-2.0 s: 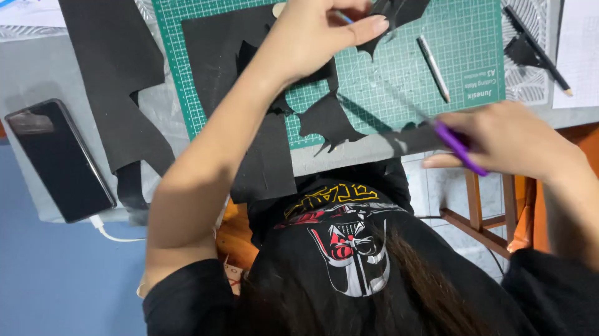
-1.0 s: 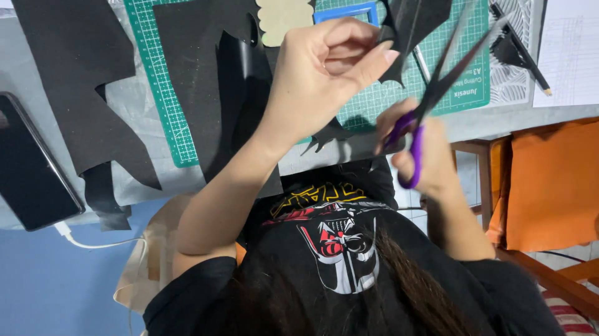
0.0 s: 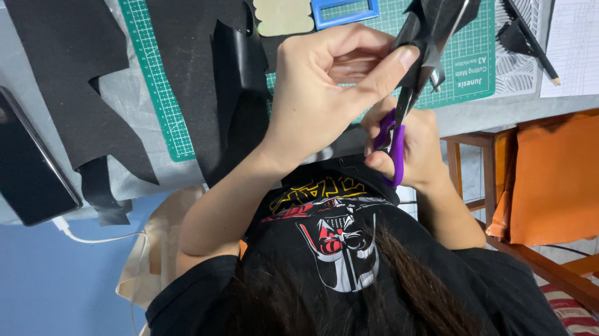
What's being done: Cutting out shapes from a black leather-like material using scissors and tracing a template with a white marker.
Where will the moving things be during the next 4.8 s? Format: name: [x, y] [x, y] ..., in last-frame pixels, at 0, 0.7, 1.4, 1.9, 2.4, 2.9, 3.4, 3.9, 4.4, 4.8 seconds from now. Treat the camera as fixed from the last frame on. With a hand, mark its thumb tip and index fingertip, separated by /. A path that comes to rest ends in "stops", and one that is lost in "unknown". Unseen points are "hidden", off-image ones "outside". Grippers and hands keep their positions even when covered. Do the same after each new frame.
purple-handled scissors: [401, 107] [403, 108] [401, 107] [404, 108] [401, 108] [404, 108] [408, 108] [408, 113] [484, 133] [469, 60]
black leather piece: [426, 33] [425, 34] [423, 31] [426, 37] [425, 39] [426, 44] [427, 52] [423, 64] [398, 96] [398, 95]
left hand: [404, 64]/[404, 61] [406, 64]/[405, 58] [405, 41]/[401, 21] [406, 52]/[404, 34] [409, 38]/[402, 13] [411, 44]/[403, 22] [416, 54]/[412, 37] [418, 60]/[413, 48] [406, 93]/[404, 86] [404, 102]/[376, 110]
right hand: [360, 159]/[371, 135] [359, 157]/[377, 143] [356, 156]/[375, 142] [356, 154]/[376, 141] [356, 155]/[376, 144] [355, 153]/[375, 139] [364, 150]/[380, 133] [364, 145]/[382, 141] [465, 184]/[426, 166] [400, 81]/[415, 72]

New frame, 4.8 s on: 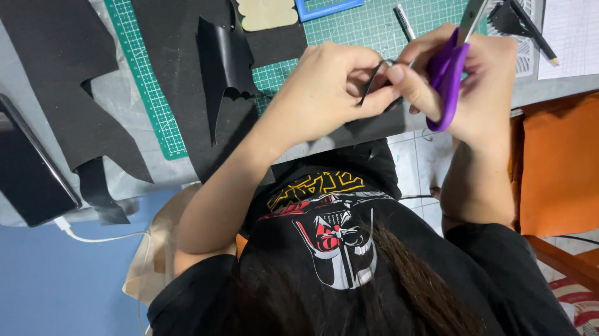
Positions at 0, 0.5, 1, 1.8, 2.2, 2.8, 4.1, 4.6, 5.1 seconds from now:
purple-handled scissors: [461, 45] [472, 31] [416, 132] [394, 99] [394, 101] [396, 103] [400, 102] stops
black leather piece: [388, 86] [397, 25] [383, 4] [400, 22] [401, 22] [402, 22] [412, 17] [408, 39] [405, 45]
left hand: [393, 93]/[365, 104] [391, 58]/[383, 35] [375, 30]/[368, 14] [390, 54]/[388, 37] [392, 56]/[390, 39] [391, 57]/[392, 38] [402, 38]/[402, 16] [412, 22]/[413, 0] [411, 24]/[413, 1]
right hand: [391, 72]/[405, 62] [417, 52]/[413, 54] [377, 184]/[382, 166] [354, 148]/[364, 133] [354, 151]/[368, 134] [353, 151]/[377, 141] [354, 147]/[375, 138] [355, 146]/[374, 131] [354, 144]/[380, 139]

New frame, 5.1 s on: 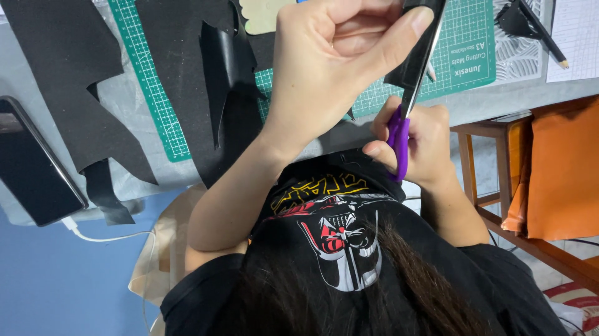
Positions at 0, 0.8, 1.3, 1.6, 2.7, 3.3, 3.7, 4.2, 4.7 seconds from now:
purple-handled scissors: [407, 103] [402, 109] [403, 112] [413, 109] [406, 117] [402, 124] [452, 85] [439, 61] [466, 47]
black leather piece: [410, 51] [407, 65] [405, 80] [389, 74] [380, 73] [383, 79] [385, 69] [397, 46] [399, 52]
left hand: [417, 31]/[418, 7] [409, 49]/[407, 30] [411, 67]/[408, 56] [398, 62]/[396, 48] [388, 78]/[385, 73] [385, 86]/[385, 83] [395, 62]/[398, 43] [396, 49]/[406, 37] [381, 70]/[383, 65]
right hand: [359, 148]/[384, 143] [358, 152]/[379, 146] [368, 146]/[382, 146] [388, 148]/[391, 147] [383, 170]/[400, 155] [385, 164]/[397, 165] [409, 106]/[403, 94] [380, 89]/[391, 78] [407, 73]/[410, 66]

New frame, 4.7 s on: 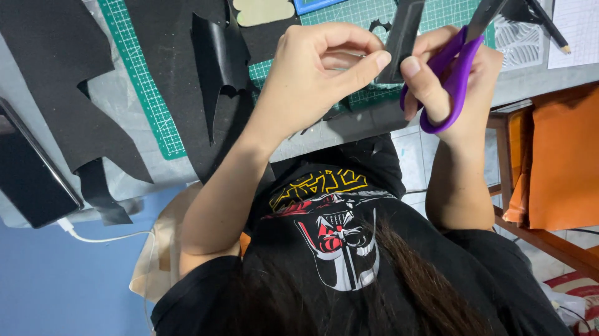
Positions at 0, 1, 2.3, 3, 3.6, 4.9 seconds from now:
purple-handled scissors: [470, 35] [395, 101] [398, 105] stops
black leather piece: [401, 42] [403, 27] [402, 27] [405, 31] [405, 30] [401, 42]
left hand: [382, 62]/[383, 56] [388, 38]/[389, 35] [390, 46]/[391, 33] [391, 51]/[394, 40] [397, 46]/[396, 7] [397, 17]/outside
right hand: [409, 64]/[412, 56] [357, 159]/[373, 137] [358, 159]/[378, 144] stops

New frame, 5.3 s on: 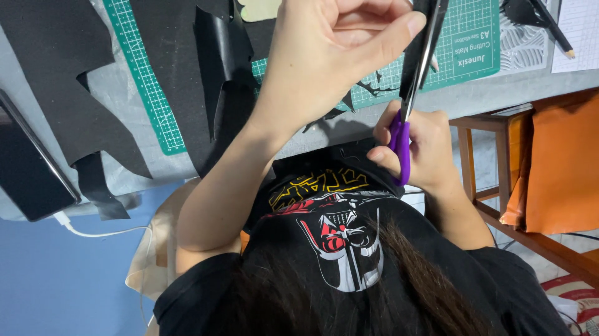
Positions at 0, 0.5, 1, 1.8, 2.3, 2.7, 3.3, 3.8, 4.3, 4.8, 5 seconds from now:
purple-handled scissors: [406, 106] [400, 104] [488, 42] [485, 30] [409, 102] [409, 102] [409, 105] [410, 106] [490, 100] [501, 43] [509, 40]
black leather piece: [414, 51] [404, 53] [388, 65] [414, 24] [417, 18] [416, 22] [418, 25] [419, 26] [425, 37] [421, 53] [426, 56]
left hand: [411, 35]/[408, 17] [400, 38]/[401, 33] [398, 46]/[395, 37] [404, 43]/[407, 37] [409, 37]/[405, 23] [408, 41]/[406, 26] [408, 42]/[407, 30] [407, 42]/[408, 37] [409, 71]/[405, 55] [396, 95]/[389, 88] [398, 99]/[388, 93]
right hand: [363, 155]/[384, 144] [364, 141]/[379, 140] [427, 53]/[432, 41] [419, 52]/[423, 44] [374, 155]/[385, 134] [370, 154]/[387, 138] [368, 154]/[391, 142] [368, 151]/[390, 143] [422, 116]/[425, 102] [434, 28]/[448, 28] [449, 19]/[464, 8]

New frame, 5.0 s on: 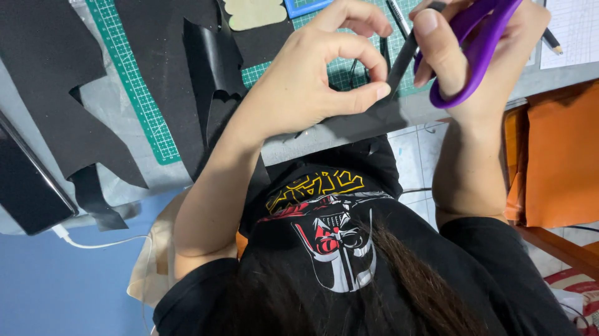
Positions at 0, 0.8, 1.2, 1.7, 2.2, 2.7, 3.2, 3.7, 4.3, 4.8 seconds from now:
purple-handled scissors: [487, 33] hidden hidden [521, 76] [508, 31] [512, 7] [497, 17] [470, 21] [458, 34] [386, 87]
narrow black leather strip: [385, 51] [385, 51] [385, 51] [393, 73] [427, 43] [401, 52] [383, 19] [387, 8] [380, 4] [392, 5]
left hand: [381, 97]/[371, 92] [285, 150]/[284, 139] [331, 91]/[327, 92] [385, 45]/[375, 50] [386, 56]/[387, 59] [363, 80]/[376, 69] [366, 51]/[370, 41] [370, 37]/[375, 21] [371, 27]/[374, 16] [383, 31]/[386, 21]

